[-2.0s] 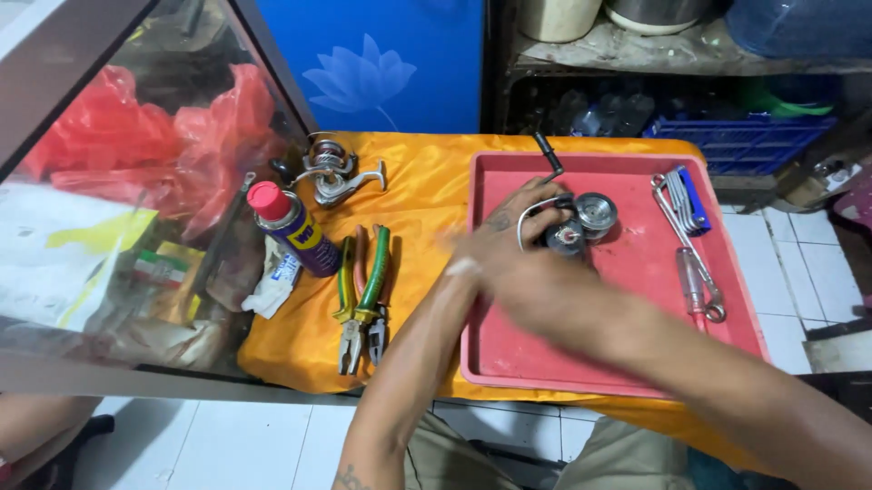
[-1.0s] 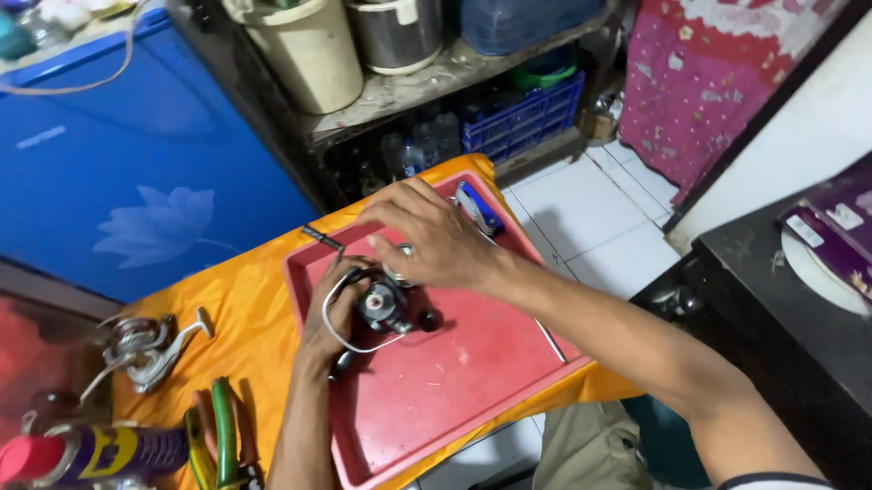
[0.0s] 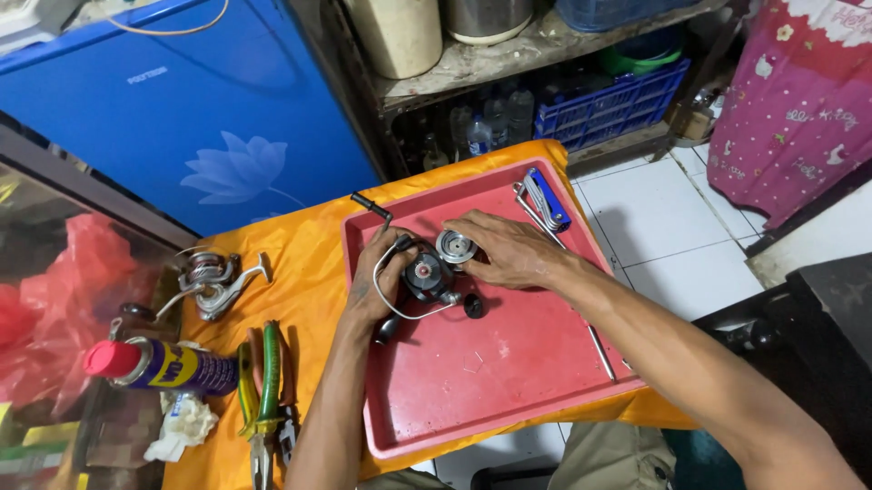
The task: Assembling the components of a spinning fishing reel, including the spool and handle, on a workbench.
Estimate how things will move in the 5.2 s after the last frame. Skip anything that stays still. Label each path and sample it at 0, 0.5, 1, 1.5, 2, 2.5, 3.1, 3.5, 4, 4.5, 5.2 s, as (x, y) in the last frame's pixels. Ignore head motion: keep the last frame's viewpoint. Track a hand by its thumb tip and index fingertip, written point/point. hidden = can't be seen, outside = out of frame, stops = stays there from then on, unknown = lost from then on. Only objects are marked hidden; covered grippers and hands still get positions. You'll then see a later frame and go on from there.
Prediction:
silver reel spool: (456, 246) (461, 220) (435, 285) (432, 280) (434, 260) (440, 237) (441, 225) (452, 215) (450, 221) (441, 232) (437, 249)
left hand: (417, 249)/(420, 245) (419, 251)/(418, 247) (427, 252)/(426, 247) (425, 251)/(424, 246) (422, 245)/(421, 245) (419, 244)/(416, 261) (417, 244)/(415, 263) (418, 241)/(412, 260) (420, 243)/(413, 262) (419, 241)/(413, 263) (420, 252)/(421, 251)
right hand: (466, 269)/(445, 229) (463, 241)/(457, 192) (438, 310)/(422, 258) (438, 305)/(425, 258) (445, 280)/(439, 255) (454, 231)/(454, 216) (457, 224)/(457, 208) (467, 195)/(458, 201) (464, 202)/(458, 210) (451, 222)/(451, 206) (444, 263)/(444, 245)

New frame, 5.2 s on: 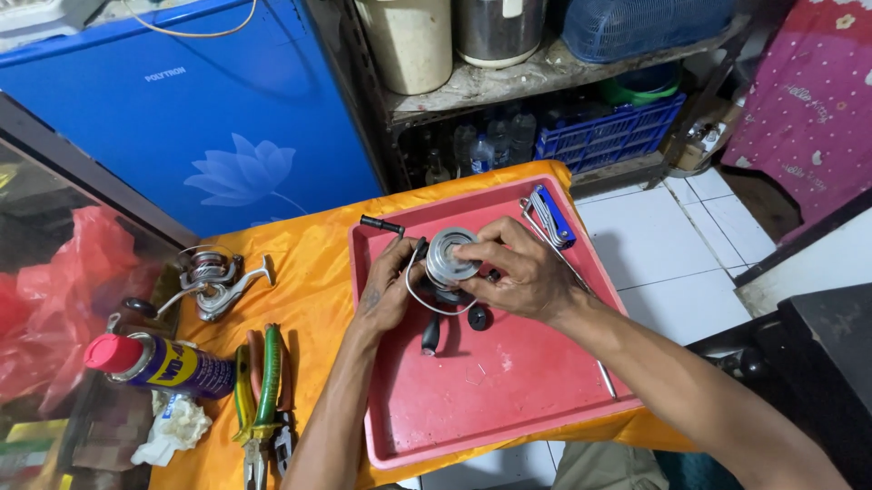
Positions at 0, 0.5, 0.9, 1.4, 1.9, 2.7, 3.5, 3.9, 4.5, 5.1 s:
left hand: (431, 260)/(430, 260) (431, 275)/(434, 259) (426, 273)/(435, 259) (414, 267)/(439, 257) (421, 270)/(442, 258) (422, 271)/(440, 261) (424, 273)/(439, 263) (422, 270)/(442, 262) (415, 266)/(441, 262) (410, 263)/(440, 262)
right hand: (456, 272)/(458, 254) (453, 289)/(455, 261) (451, 290)/(451, 266) (456, 276)/(452, 269) (457, 278)/(452, 268) (461, 280)/(454, 255) (461, 284)/(451, 262) (459, 284)/(449, 257) (459, 285)/(452, 262) (468, 260)/(467, 244)

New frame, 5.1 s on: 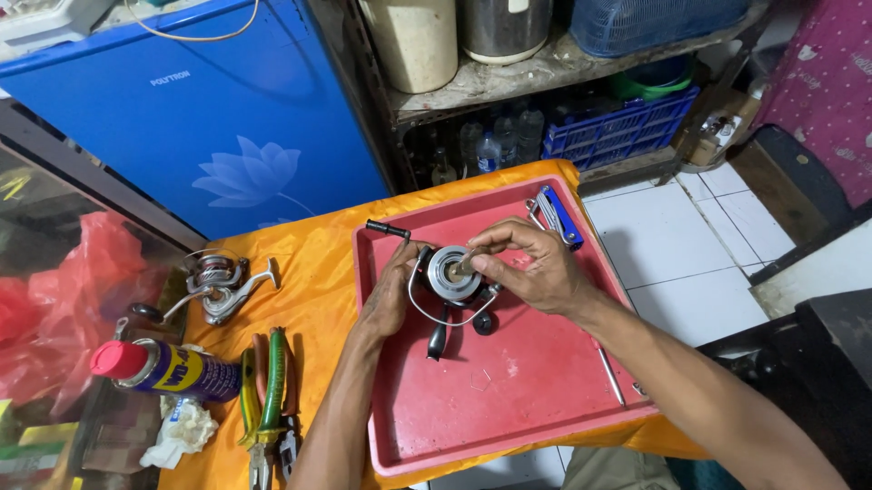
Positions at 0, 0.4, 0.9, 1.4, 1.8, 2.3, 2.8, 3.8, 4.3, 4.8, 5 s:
round metal drag washer: (466, 261) (462, 268) (456, 276) stops
left hand: (412, 266)/(443, 264) (416, 265)/(445, 258) (449, 285)/(441, 261) (458, 289)/(441, 268) (453, 287)/(439, 265) stops
right hand: (471, 263)/(469, 246) (468, 267)/(466, 251) (464, 270)/(454, 264) (465, 270)/(454, 263) (461, 277)/(450, 272) (461, 270)/(453, 253) (467, 270)/(459, 258) (471, 267)/(464, 265) (463, 272)/(453, 265) (469, 285)/(468, 274) (467, 290)/(467, 276)

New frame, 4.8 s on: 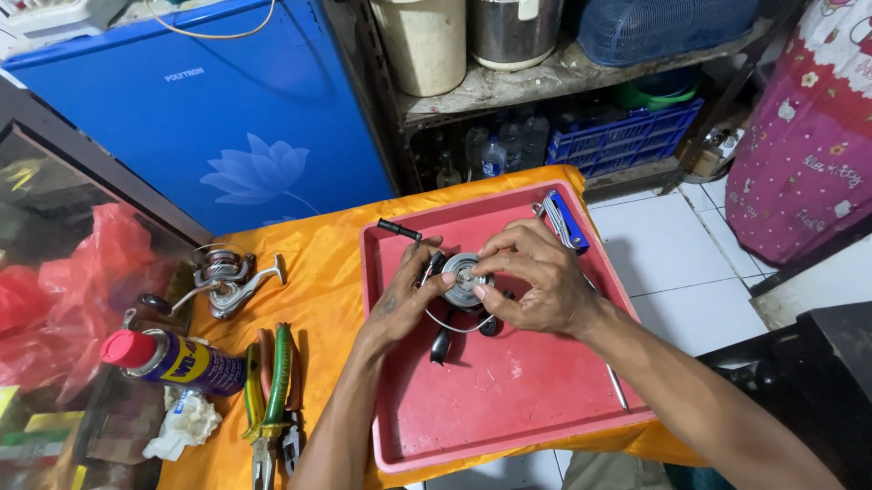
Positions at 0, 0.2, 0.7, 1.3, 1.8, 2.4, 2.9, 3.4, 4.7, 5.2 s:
black spinning reel body: (448, 301) (448, 301) (447, 302) (444, 297) (441, 295) (443, 295) (442, 295) (407, 255) (436, 288) (438, 287)
silver reel spool: (463, 279) (463, 279) (463, 280) (460, 276) (460, 277) (460, 276) (459, 272) (387, 221) (438, 263) (438, 263)
left hand: (460, 282)/(451, 268) (460, 282)/(451, 268) (459, 281)/(451, 267) (445, 263)/(449, 262) (430, 251)/(450, 252) (431, 251)/(449, 247) (426, 249)/(447, 247) (346, 224)/(405, 208) (411, 264)/(428, 245) (413, 264)/(430, 247)
right hand: (478, 285)/(477, 275) (476, 289)/(476, 276) (474, 291)/(466, 272) (471, 298)/(464, 283) (463, 297)/(467, 279) (463, 292)/(462, 282) (457, 290)/(456, 279) (471, 280)/(479, 284) (498, 365)/(493, 348) (485, 381)/(476, 366)

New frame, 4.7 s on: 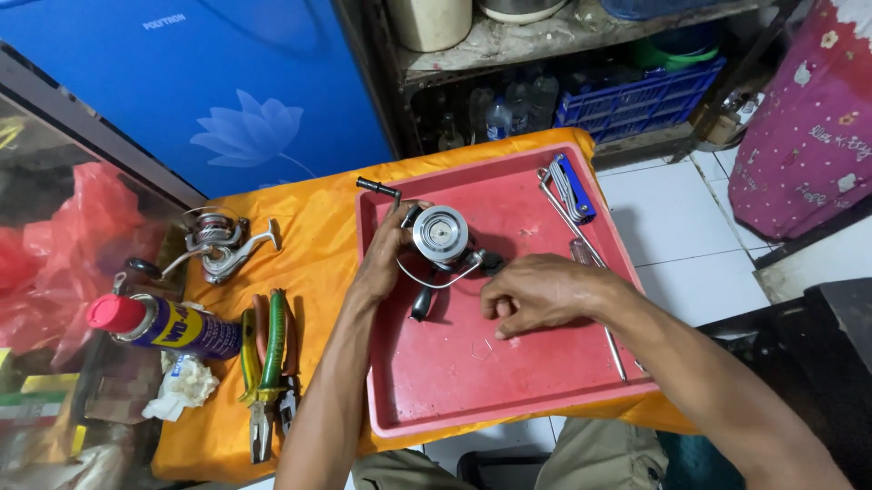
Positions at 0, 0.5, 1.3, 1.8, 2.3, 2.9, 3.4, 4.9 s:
right hand: (501, 338)/(496, 321) (487, 355)/(478, 339) (474, 345)/(460, 345) (473, 347)/(470, 333) (475, 353)/(475, 343) (431, 218)/(425, 207) (445, 240)/(441, 230) (456, 269)/(452, 234)

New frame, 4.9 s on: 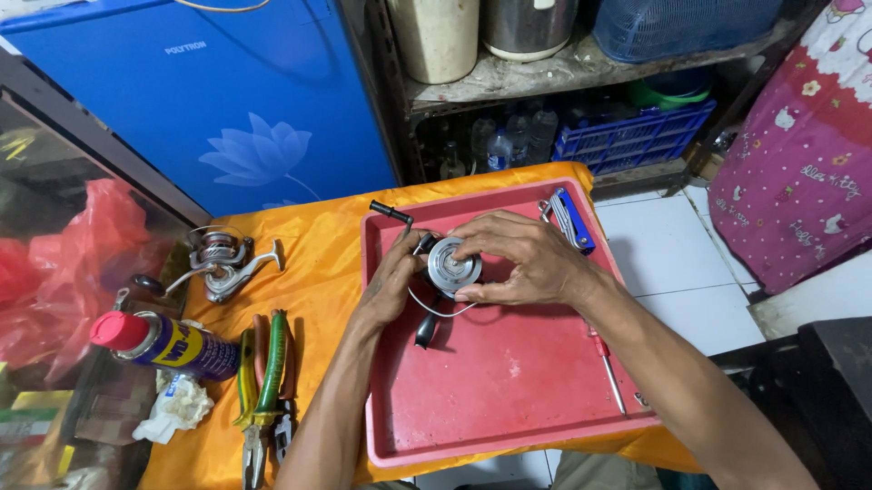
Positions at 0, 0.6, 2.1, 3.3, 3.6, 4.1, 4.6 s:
left hand: (432, 261)/(447, 246) (427, 255)/(432, 243) (456, 275)/(431, 231) (457, 280)/(447, 249) (457, 282)/(440, 248) (466, 300)/(416, 206) (474, 293)/(448, 229)
right hand: (459, 293)/(456, 259) (456, 284)/(462, 249) (457, 277)/(454, 258) (453, 275)/(450, 256) (449, 276)/(457, 234) stops

